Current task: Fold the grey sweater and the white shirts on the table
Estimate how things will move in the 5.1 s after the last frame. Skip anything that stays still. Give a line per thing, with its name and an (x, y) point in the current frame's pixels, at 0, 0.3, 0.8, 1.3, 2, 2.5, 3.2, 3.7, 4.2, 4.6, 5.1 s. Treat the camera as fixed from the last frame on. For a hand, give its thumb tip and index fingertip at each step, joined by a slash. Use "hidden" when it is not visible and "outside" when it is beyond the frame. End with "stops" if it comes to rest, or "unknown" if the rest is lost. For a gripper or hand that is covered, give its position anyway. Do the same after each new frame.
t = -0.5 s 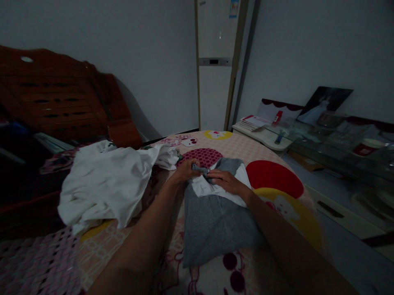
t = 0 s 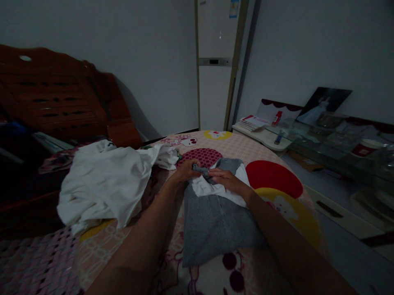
left hand: (200, 175)/(199, 170) (198, 176)/(200, 171) (201, 172)/(199, 169) (199, 172)/(201, 169) (206, 175)/(209, 172) (205, 173)/(209, 169) (208, 176)/(215, 170) (212, 179)/(210, 181) (205, 177)/(206, 175) (209, 177)/(210, 177) (214, 171)/(211, 168)
right hand: (212, 179)/(205, 176) (217, 173)/(210, 173) (217, 173)/(210, 169) (217, 172)/(212, 163) (215, 174)/(216, 174) (216, 176)/(217, 176) (214, 180)/(214, 177) (213, 184)/(211, 179) (215, 180)/(216, 181) (214, 181)/(215, 180) (216, 176)/(217, 177)

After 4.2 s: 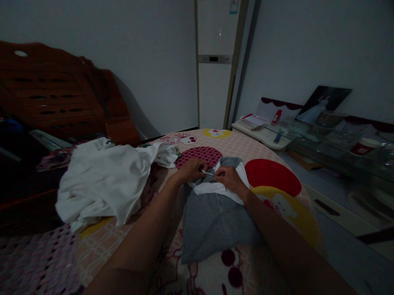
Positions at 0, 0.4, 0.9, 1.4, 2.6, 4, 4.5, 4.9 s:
grey sweater with white trim: (220, 206) (220, 207) (219, 206) (219, 204) (221, 202) stops
left hand: (204, 176)/(205, 173) (208, 176)/(209, 175) (213, 169)/(210, 167) (191, 161)/(192, 158) (194, 159)/(193, 159) (178, 162)/(183, 158) (185, 163)/(192, 163) (188, 165)/(191, 162)
right hand: (214, 179)/(215, 180) (213, 179)/(214, 178) (215, 174)/(216, 175) (224, 165)/(222, 164) (234, 157)/(234, 155) (217, 177)/(217, 180) (221, 173)/(218, 174) (221, 173)/(219, 173)

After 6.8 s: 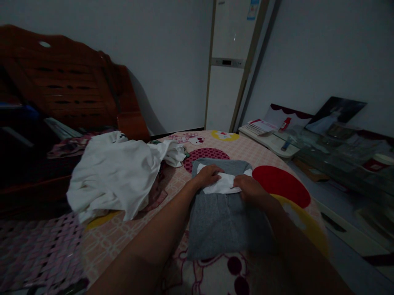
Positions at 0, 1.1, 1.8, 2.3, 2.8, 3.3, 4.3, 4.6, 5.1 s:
left hand: (219, 178)/(223, 173) (229, 195)/(228, 194) (230, 198)/(227, 199) (231, 202)/(230, 202) (224, 203)/(229, 206) (239, 199)/(228, 202) (225, 180)/(223, 175) (213, 176)/(209, 179) (217, 174)/(211, 177)
right hand: (243, 191)/(233, 188) (256, 195)/(249, 199) (258, 195)/(251, 200) (257, 195)/(251, 200) (256, 195)/(251, 200) (256, 191)/(250, 196) (254, 171)/(248, 166) (251, 169)/(249, 160) (244, 165)/(241, 165)

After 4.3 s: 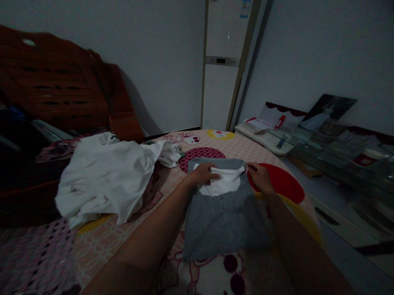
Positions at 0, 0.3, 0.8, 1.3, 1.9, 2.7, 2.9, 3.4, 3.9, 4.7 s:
left hand: (221, 179)/(219, 174) (209, 175)/(205, 179) (213, 173)/(206, 176) (212, 172)/(213, 168) (216, 173)/(218, 174) (210, 193)/(221, 194) (211, 199)/(223, 194) (218, 207)/(223, 201) (222, 208)/(224, 208) (212, 212)/(214, 205)
right hand: (249, 169)/(244, 165) (247, 167)/(244, 158) (240, 164)/(237, 163) (242, 167)/(237, 165) (223, 198)/(225, 196) (230, 215)/(230, 214) (234, 227)/(233, 226) (235, 230)/(233, 227) (234, 229)/(232, 225) (234, 188)/(233, 187)

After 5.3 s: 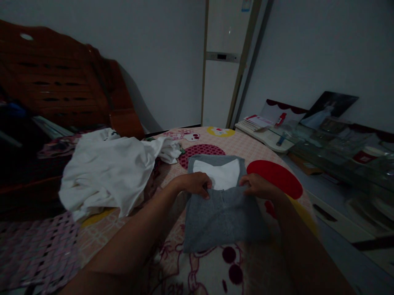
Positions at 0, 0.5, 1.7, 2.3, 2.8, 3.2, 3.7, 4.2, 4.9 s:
left hand: (207, 200)/(207, 194) (211, 199)/(208, 193) (201, 203)/(208, 193) (202, 180)/(206, 175) (210, 181)/(218, 176) (243, 227)/(254, 211) (221, 175)/(224, 164) (194, 159)/(189, 153) (191, 167)/(199, 151)
right hand: (245, 193)/(240, 187) (220, 208)/(218, 192) (239, 197)/(238, 191) (238, 179)/(235, 175) (237, 179)/(230, 172) (233, 184)/(228, 182) (244, 167)/(243, 161) (241, 166)/(240, 158) (252, 170)/(252, 169)

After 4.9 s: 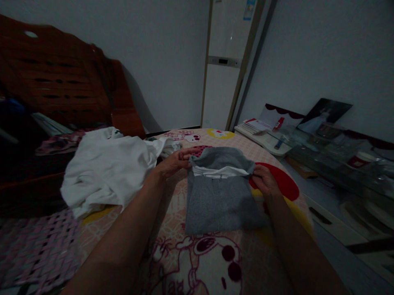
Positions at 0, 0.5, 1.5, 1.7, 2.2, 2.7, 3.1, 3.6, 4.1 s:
grey sweater with white trim: (222, 192) (224, 202) (221, 194) (221, 194) (221, 194) (220, 193) (222, 195) stops
left hand: (192, 167)/(201, 152) (195, 199)/(205, 192) (194, 165)/(196, 161) (201, 174)/(204, 171) (217, 182)/(214, 180) (217, 182)/(215, 180) (223, 213)/(223, 202) (218, 220)/(224, 207) (223, 238)/(224, 229)
right hand: (251, 172)/(251, 171) (249, 179)/(248, 176) (246, 171)/(245, 171) (239, 175)/(237, 173) (222, 187)/(216, 181) (224, 201)/(219, 197) (230, 226)/(224, 205) (230, 224)/(224, 209) (231, 233)/(225, 224)

